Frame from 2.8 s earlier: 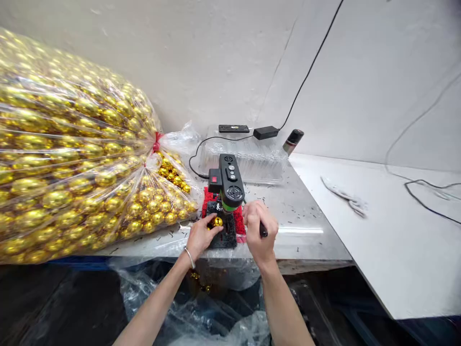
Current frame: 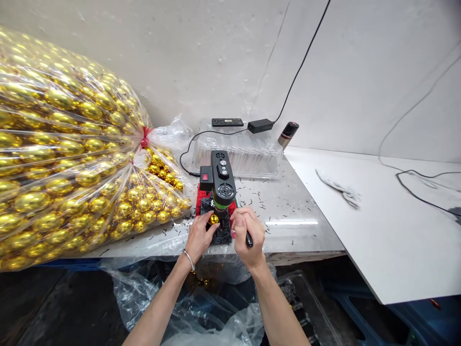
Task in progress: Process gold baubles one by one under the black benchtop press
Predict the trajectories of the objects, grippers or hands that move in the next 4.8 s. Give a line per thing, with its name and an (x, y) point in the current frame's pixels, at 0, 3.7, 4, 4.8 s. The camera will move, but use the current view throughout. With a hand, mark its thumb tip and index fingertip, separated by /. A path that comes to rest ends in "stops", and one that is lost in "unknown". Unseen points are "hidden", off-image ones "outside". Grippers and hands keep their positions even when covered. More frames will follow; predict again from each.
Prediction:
gold bauble: hidden hidden (175, 196) (200, 221)
gold bauble: hidden hidden (165, 212) (190, 236)

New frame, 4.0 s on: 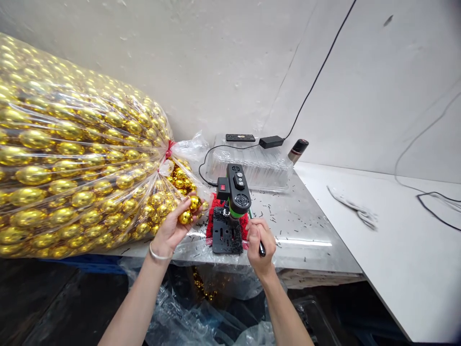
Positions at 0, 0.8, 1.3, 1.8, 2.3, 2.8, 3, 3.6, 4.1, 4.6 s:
black press lever handle: (261, 248) (261, 248) (261, 249) (270, 234) (267, 241) (253, 253) (250, 254) (263, 247) stops
gold bauble: (194, 203) (213, 229) (211, 227) (223, 230) (229, 229) (229, 229) (229, 229) (227, 275) hidden hidden
gold bauble: (184, 217) (204, 243) (204, 240) (215, 237) hidden hidden hidden (214, 257) (214, 228) (220, 227)
left hand: (191, 203)/(195, 195) (210, 228)/(214, 224) (209, 225)/(212, 217) (226, 234)/(225, 224) (232, 233)/(229, 224) (232, 234)/(229, 227) (232, 233)/(229, 228) (227, 250)/(225, 252) (219, 226)/(218, 222) (224, 225)/(221, 219)
right hand: (254, 230)/(249, 244) (254, 230)/(250, 243) (254, 230)/(249, 243) (259, 214)/(255, 231) (258, 222)/(253, 235) (250, 240)/(242, 245) (248, 241)/(241, 246) (256, 228)/(250, 242) stops

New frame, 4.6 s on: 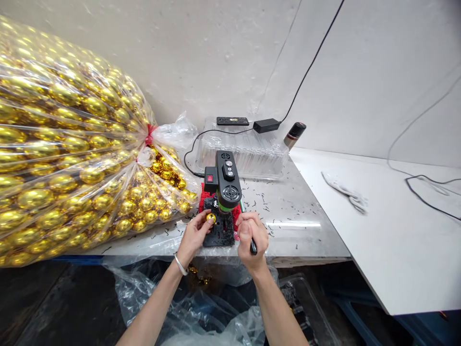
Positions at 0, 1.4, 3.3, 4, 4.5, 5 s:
black press lever handle: (252, 245) (238, 249) (252, 245) (252, 246) (251, 246) (260, 234)
gold bauble: (210, 219) (219, 222) hidden hidden hidden hidden
gold bauble: hidden hidden hidden (184, 189) (206, 220) (215, 217)
gold bauble: hidden hidden hidden (174, 208) (196, 235) hidden
left hand: (214, 218)/(211, 211) (221, 226)/(219, 215) (199, 195)/(194, 194) (182, 189)/(190, 183) (208, 219)/(207, 216) (220, 221)/(217, 211)
right hand: (245, 226)/(238, 239) (237, 237)/(230, 242) (245, 225)/(238, 239) (245, 226)/(239, 241) (244, 226)/(239, 242) (249, 213)/(243, 229)

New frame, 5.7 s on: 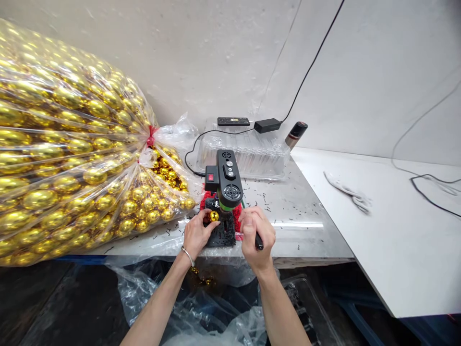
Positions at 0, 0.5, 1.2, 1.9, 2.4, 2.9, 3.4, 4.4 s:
black press lever handle: (258, 240) (258, 242) (255, 246) (244, 249) (258, 240) (253, 245) (258, 240) (254, 247)
gold bauble: (214, 216) (215, 218) (221, 221) (222, 223) (217, 233) hidden hidden hidden
gold bauble: hidden hidden hidden hidden hidden (198, 294) (203, 224) (221, 221)
left hand: (218, 222)/(214, 213) (219, 224)/(217, 213) (223, 227)/(219, 215) (222, 227)/(219, 216) (221, 239)/(217, 230) (205, 291)/(208, 278) (210, 226)/(208, 219) (222, 226)/(221, 216)
right hand: (248, 220)/(242, 234) (248, 221)/(241, 234) (245, 226)/(239, 238) (240, 236)/(231, 239) (249, 221)/(242, 237) (246, 224)/(240, 239) (249, 218)/(243, 235) (245, 228)/(238, 239)

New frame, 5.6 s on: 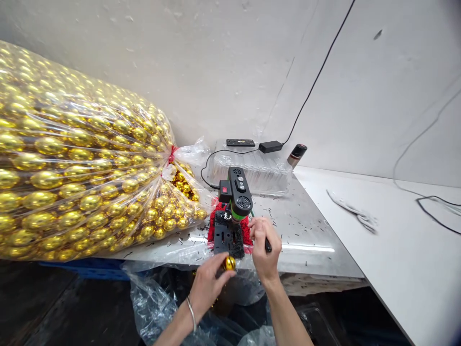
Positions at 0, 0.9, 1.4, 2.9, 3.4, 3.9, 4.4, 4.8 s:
black press lever handle: (267, 245) (264, 248) (262, 249) (263, 251) (255, 258) (249, 256) (266, 247) (265, 249)
gold bauble: hidden hidden hidden (230, 232) (230, 233) (230, 231) (229, 282) hidden
right hand: (259, 225)/(252, 240) (257, 229)/(251, 241) (256, 230)/(250, 243) (255, 235)/(249, 245) (252, 245)/(243, 248) (247, 245)/(240, 249) (259, 228)/(251, 241) (257, 230)/(251, 242)

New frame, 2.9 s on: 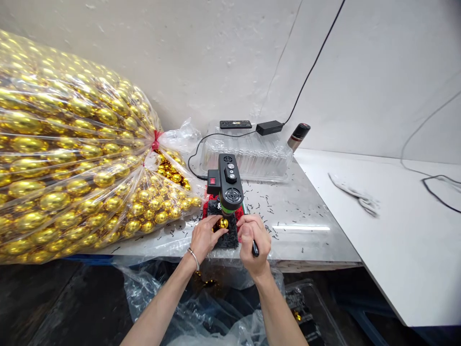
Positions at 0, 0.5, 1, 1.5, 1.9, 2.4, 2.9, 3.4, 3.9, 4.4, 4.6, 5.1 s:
black press lever handle: (254, 247) (247, 252) (241, 250) (257, 243) (256, 246) (255, 246) (252, 250) (239, 250) (258, 244) (254, 247) stops
gold bauble: (223, 223) (224, 223) (223, 222) (221, 273) hidden hidden hidden hidden hidden hidden hidden hidden
gold bauble: hidden hidden hidden hidden (208, 257) (218, 222) (224, 223) (224, 225) (219, 266) hidden hidden hidden
left hand: (227, 228)/(225, 219) (227, 228)/(225, 219) (228, 228)/(225, 219) (220, 264)/(221, 269) (210, 252)/(214, 246) (220, 224)/(218, 215) (226, 227)/(224, 218) (226, 227)/(224, 218) (227, 274)/(224, 246) (185, 181)/(185, 179) (185, 182)/(186, 177) (153, 156)/(167, 159)
right hand: (246, 229)/(239, 241) (243, 239)/(234, 242) (239, 239)/(232, 243) (249, 223)/(241, 237) (248, 225)/(240, 238) (246, 227)/(240, 241) (245, 232)/(238, 240) (238, 238)/(231, 243) (249, 221)/(243, 237) (247, 225)/(241, 241) stops

